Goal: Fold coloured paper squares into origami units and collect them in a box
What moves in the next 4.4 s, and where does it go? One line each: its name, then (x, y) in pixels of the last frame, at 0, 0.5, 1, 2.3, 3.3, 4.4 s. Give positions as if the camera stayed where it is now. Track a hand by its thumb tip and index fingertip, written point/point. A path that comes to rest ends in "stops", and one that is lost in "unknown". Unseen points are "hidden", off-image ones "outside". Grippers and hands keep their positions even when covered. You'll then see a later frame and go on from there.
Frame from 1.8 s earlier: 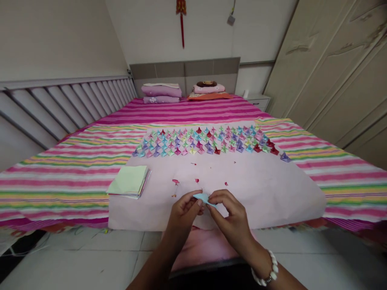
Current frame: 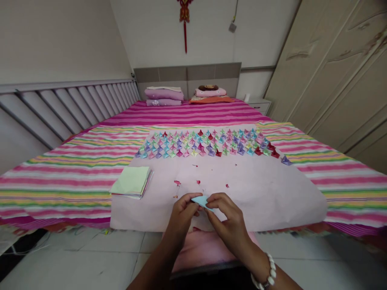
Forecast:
light blue origami unit: (201, 200) (203, 201) (204, 206) (203, 207) (208, 205) (210, 210)
left hand: (199, 204)/(202, 195) (200, 205)/(205, 195) (203, 204)/(205, 193) (207, 209)/(202, 192) (207, 208)/(203, 201) (208, 207)/(209, 206)
right hand: (211, 208)/(206, 209) (209, 207)/(205, 207) (209, 203)/(207, 193) (205, 209)/(206, 203) (211, 206)/(213, 199) (213, 207)/(212, 205)

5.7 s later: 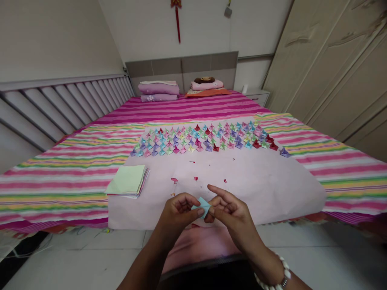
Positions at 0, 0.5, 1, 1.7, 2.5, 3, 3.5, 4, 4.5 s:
light blue origami unit: (204, 206) (202, 205) (203, 197) (205, 193) (207, 197) (200, 197) (200, 203) stops
left hand: (204, 210)/(197, 207) (204, 210)/(197, 206) (207, 203)/(201, 198) (209, 200)/(207, 203) (199, 197)/(201, 201) (198, 195)/(197, 197) (195, 197)/(199, 201) (203, 203)/(197, 197) (199, 204)/(199, 200)
right hand: (210, 207)/(207, 187) (207, 209)/(207, 188) (208, 199)/(211, 181) (210, 196)/(213, 180) (206, 200)/(209, 200) (201, 198)/(200, 195) (203, 200)/(200, 195) (205, 200)/(199, 193) (200, 201)/(198, 198)

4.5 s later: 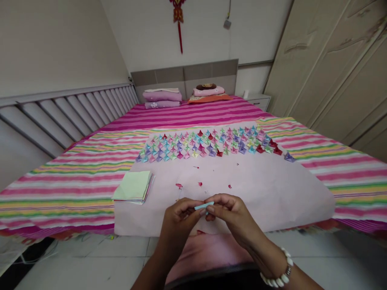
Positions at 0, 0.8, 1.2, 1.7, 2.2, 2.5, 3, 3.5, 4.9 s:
light blue origami unit: (204, 206) (204, 208) (207, 193) (209, 182) stops
left hand: (205, 210)/(205, 206) (203, 205)/(198, 211) (206, 187)/(202, 197) (204, 181)/(204, 182) (207, 179)/(210, 180) (209, 180)/(211, 182) (209, 180)/(211, 182) (205, 180)/(208, 179) (208, 181)/(211, 182)
right hand: (207, 207)/(204, 203) (206, 204)/(206, 207) (210, 188)/(209, 188) (213, 180)/(212, 181) (212, 176)/(212, 178) (213, 178)/(210, 179) (216, 179)/(214, 181) (218, 181)/(215, 180) (218, 183)/(213, 184)

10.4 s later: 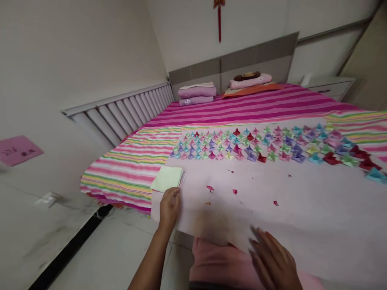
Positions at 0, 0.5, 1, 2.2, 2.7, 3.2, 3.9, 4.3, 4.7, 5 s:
light green paper square: (167, 178) (167, 178) (166, 179) (163, 181) (225, 207) (251, 240) (253, 235) (256, 239) (256, 206) (240, 211)
left hand: (179, 196)/(182, 192) (171, 193)/(171, 187) (174, 193)/(171, 187) (155, 173)/(157, 176) (207, 186)/(206, 185) (249, 207)/(247, 207) (248, 223)/(245, 224) (244, 226)/(250, 227) (215, 193)/(208, 184) (240, 212)/(246, 209)
right hand: (260, 257)/(252, 240) (255, 253)/(251, 239) (254, 252)/(251, 238) (254, 249)/(250, 234) (266, 220)/(258, 211) (247, 228)/(245, 219) (265, 224)/(259, 202) (268, 232)/(269, 224) (277, 209)/(280, 211) (261, 216)/(263, 217)

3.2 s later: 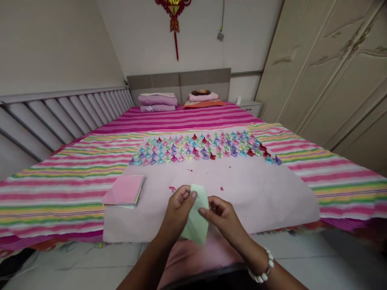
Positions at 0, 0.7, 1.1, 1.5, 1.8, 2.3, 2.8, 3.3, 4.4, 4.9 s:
light green paper square: (197, 213) (198, 210) (200, 211) (201, 188) (191, 196) (192, 207) (195, 217) (197, 208) (192, 200) (191, 202)
left hand: (199, 191)/(199, 193) (199, 206)/(198, 208) (197, 209)/(201, 209) (174, 189)/(169, 183) (194, 199)/(199, 197) (197, 200)/(199, 203) (189, 193)/(195, 209) (197, 201)/(198, 213) (188, 193)/(193, 198) (193, 198)/(195, 193)
right hand: (199, 210)/(199, 205) (209, 202)/(207, 188) (211, 207)/(213, 202) (217, 189)/(220, 191) (208, 197)/(210, 199) (203, 207)/(208, 210) (200, 208)/(209, 215) (203, 202)/(210, 209) (206, 220)/(206, 189) (211, 214)/(202, 211)

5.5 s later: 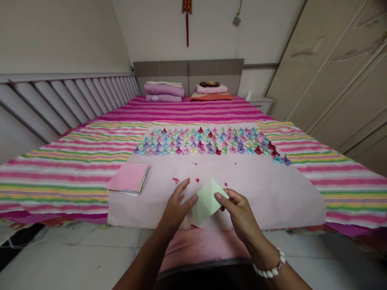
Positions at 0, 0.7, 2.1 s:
light green paper square: (207, 201) (196, 193) (196, 188)
left hand: (196, 194)/(189, 179) (196, 188)/(198, 187) (200, 197)/(200, 192)
right hand: (215, 194)/(215, 199) (218, 197)/(217, 181) (206, 201)/(207, 204)

